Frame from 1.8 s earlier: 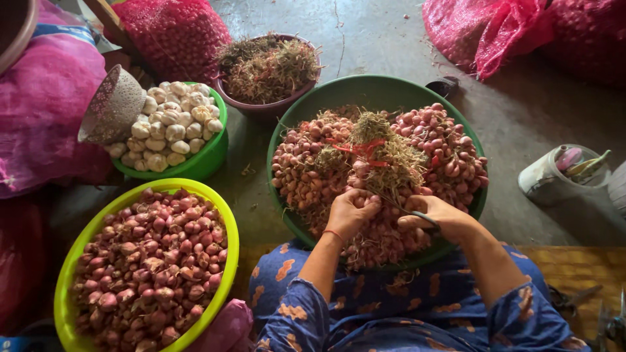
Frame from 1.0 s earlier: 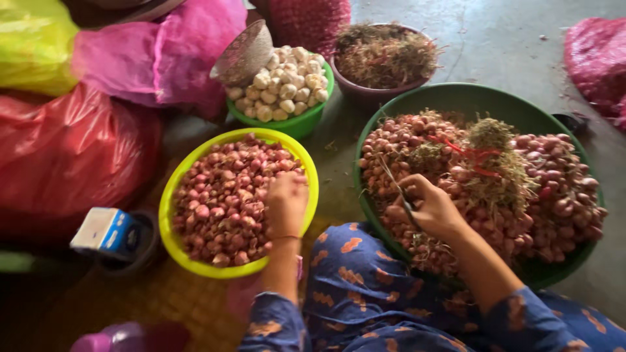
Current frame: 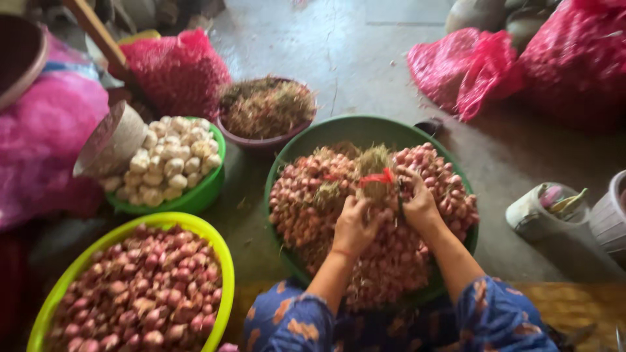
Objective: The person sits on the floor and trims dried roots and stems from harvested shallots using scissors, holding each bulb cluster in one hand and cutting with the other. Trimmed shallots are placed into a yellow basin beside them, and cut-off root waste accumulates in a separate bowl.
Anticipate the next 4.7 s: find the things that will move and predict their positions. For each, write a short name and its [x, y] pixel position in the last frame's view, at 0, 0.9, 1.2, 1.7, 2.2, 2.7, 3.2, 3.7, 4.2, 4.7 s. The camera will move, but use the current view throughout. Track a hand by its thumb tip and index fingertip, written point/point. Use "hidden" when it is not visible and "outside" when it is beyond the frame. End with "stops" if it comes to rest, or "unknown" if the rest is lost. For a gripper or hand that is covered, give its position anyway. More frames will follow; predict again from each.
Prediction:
black-handled scissors: [400, 194] [399, 229] [412, 230] [419, 248] [404, 233] [411, 242] [393, 237] [415, 252] [404, 243] [421, 268]
left hand: [387, 215]/[377, 205] [367, 214]/[365, 216] [356, 211]/[359, 212] [369, 211]/[367, 207] [366, 217]/[367, 214] [361, 210]/[357, 205] [363, 223]/[356, 220] [374, 221]/[367, 213] [355, 226]/[354, 225] [373, 234]/[361, 234]
right hand: [384, 189]/[396, 161] [387, 238]/[391, 237] [403, 242]/[407, 235] [410, 260]/[411, 252] [392, 239]/[387, 229] [399, 252]/[408, 248] [382, 247]/[380, 233] [407, 264]/[414, 257] [393, 254]/[403, 247] [410, 279]/[413, 265]

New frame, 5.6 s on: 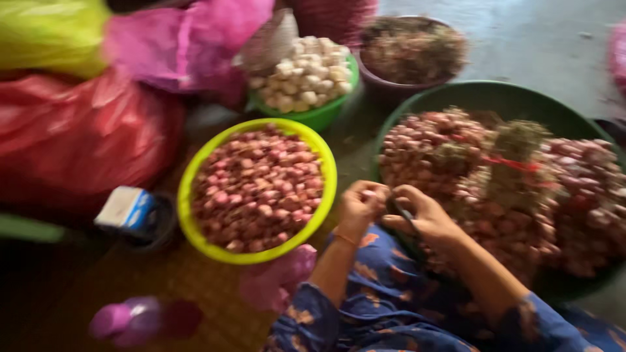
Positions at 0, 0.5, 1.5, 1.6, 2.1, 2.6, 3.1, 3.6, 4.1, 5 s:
black-handled scissors: [401, 210] [559, 187] [567, 246] [567, 262] [527, 263] [519, 243] [534, 251] [514, 234] [527, 255] [508, 267]
shallot bundle tied with red string: [509, 200] [509, 200] [522, 200] [524, 196] [520, 195] [516, 194] [515, 191] [512, 191] [500, 198] [499, 197]
left hand: [380, 189]/[384, 186] [428, 190]/[428, 182] [478, 212]/[479, 205] [490, 209]/[490, 204] [495, 203]/[491, 192] [499, 211]/[491, 203] [494, 199]/[495, 184] [500, 203]/[490, 198] [476, 206]/[476, 200] [459, 205]/[461, 206]
right hand: [385, 221]/[385, 198] [526, 180]/[567, 168] [546, 245]/[568, 238] [543, 262]/[559, 255] [517, 273]/[524, 267] [506, 250]/[511, 232] [517, 254]/[526, 251] [502, 238]/[510, 238] [513, 261]/[519, 255] [491, 271]/[500, 261]

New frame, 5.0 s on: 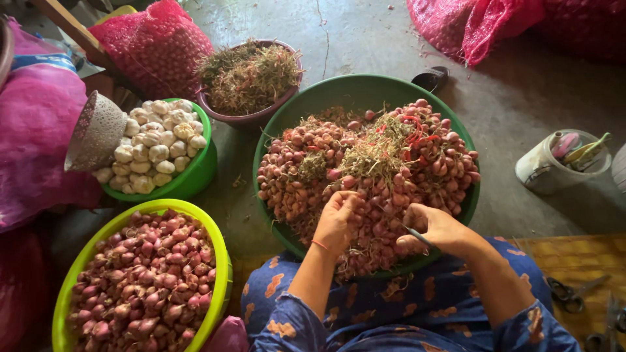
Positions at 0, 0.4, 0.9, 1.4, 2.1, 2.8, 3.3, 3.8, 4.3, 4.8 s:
black-handled scissors: [410, 231] [402, 229] [416, 227] [419, 232] [434, 225] [432, 219] [430, 210] [413, 207] [421, 207] [429, 207]
left hand: [354, 195]/[356, 195] [374, 207]/[363, 210] [366, 198]/[367, 201] [378, 204]/[372, 199] [392, 193]/[382, 189] [387, 197]/[381, 195] [385, 193]/[379, 191] [379, 194]/[376, 194] [384, 186]/[373, 192] [373, 183]/[376, 189]
right hand: [398, 243]/[404, 227] [392, 241]/[403, 229] [403, 235]/[413, 225] [411, 242]/[416, 231] [423, 235]/[433, 227] [422, 231]/[431, 220] [420, 224]/[433, 216] [401, 217]/[414, 209] [406, 217]/[420, 209] [417, 220]/[425, 211]

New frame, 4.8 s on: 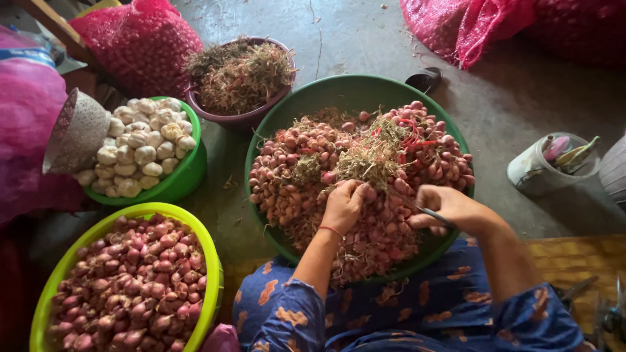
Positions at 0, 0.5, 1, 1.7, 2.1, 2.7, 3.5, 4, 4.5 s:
black-handled scissors: [423, 209] [399, 205] [400, 213] [400, 217] [391, 208] [237, 250] [219, 268] [402, 190] [372, 203]
left hand: [367, 185]/[369, 191] [366, 191]/[367, 197] [367, 198]/[366, 201] [351, 191]/[356, 196] [365, 199]/[359, 200] [199, 244]/[187, 245] [187, 251]/[160, 234] [336, 174]/[339, 165] [341, 185]/[336, 189]
right hand: [411, 223]/[419, 213] [387, 217]/[389, 203] [386, 225]/[384, 199] [393, 231]/[396, 221] [382, 220]/[384, 205] [221, 265]/[214, 240] [187, 290]/[187, 263] [385, 203]/[398, 193] [361, 217]/[372, 214]

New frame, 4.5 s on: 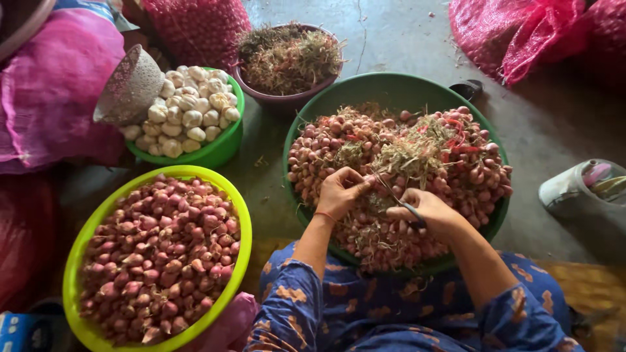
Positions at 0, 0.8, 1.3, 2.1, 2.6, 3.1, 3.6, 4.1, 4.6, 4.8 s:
black-handled scissors: [400, 202] [406, 205] [431, 217] [419, 204] [384, 193] [400, 174] [422, 219] [404, 212] stops
left hand: [372, 179]/[366, 183] [386, 192]/[379, 186] [390, 182]/[381, 176] [374, 173]/[380, 178] [353, 162]/[352, 170] [371, 186]/[380, 183] [376, 186]/[374, 185] [382, 197]/[376, 189] [381, 201]/[375, 188] [374, 196]/[366, 187]
right hand: [388, 214]/[397, 213] [397, 215]/[406, 211] [421, 228]/[431, 224] [401, 208]/[410, 202] [364, 191]/[375, 169] [384, 190]/[391, 172] [406, 225]/[413, 217] [394, 222]/[404, 219] [394, 217]/[401, 215] [390, 215]/[399, 209]

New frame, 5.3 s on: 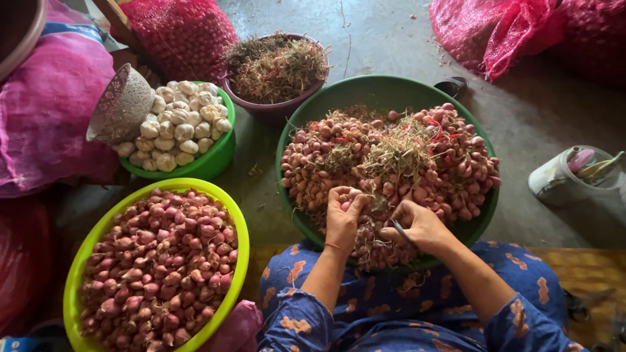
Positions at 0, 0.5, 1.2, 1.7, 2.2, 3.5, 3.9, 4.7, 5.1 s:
black-handled scissors: [396, 225] [397, 223] [417, 216] [408, 209] [441, 214] [352, 211] [294, 229] [444, 232] [411, 218]
left hand: [362, 197]/[352, 192] [367, 199]/[356, 192] [376, 188]/[369, 186] [377, 190]/[378, 183] [375, 176]/[375, 171] [342, 207]/[334, 201] [255, 220]/[227, 205] [395, 184]/[383, 181] [382, 198]/[380, 199]
right hand: [382, 232]/[392, 222] [384, 231]/[393, 223] [408, 226]/[417, 222] [396, 219]/[406, 211] [426, 222]/[433, 214] [341, 229]/[334, 209] [292, 248]/[289, 222] [425, 239]/[433, 226] [398, 230]/[404, 220]

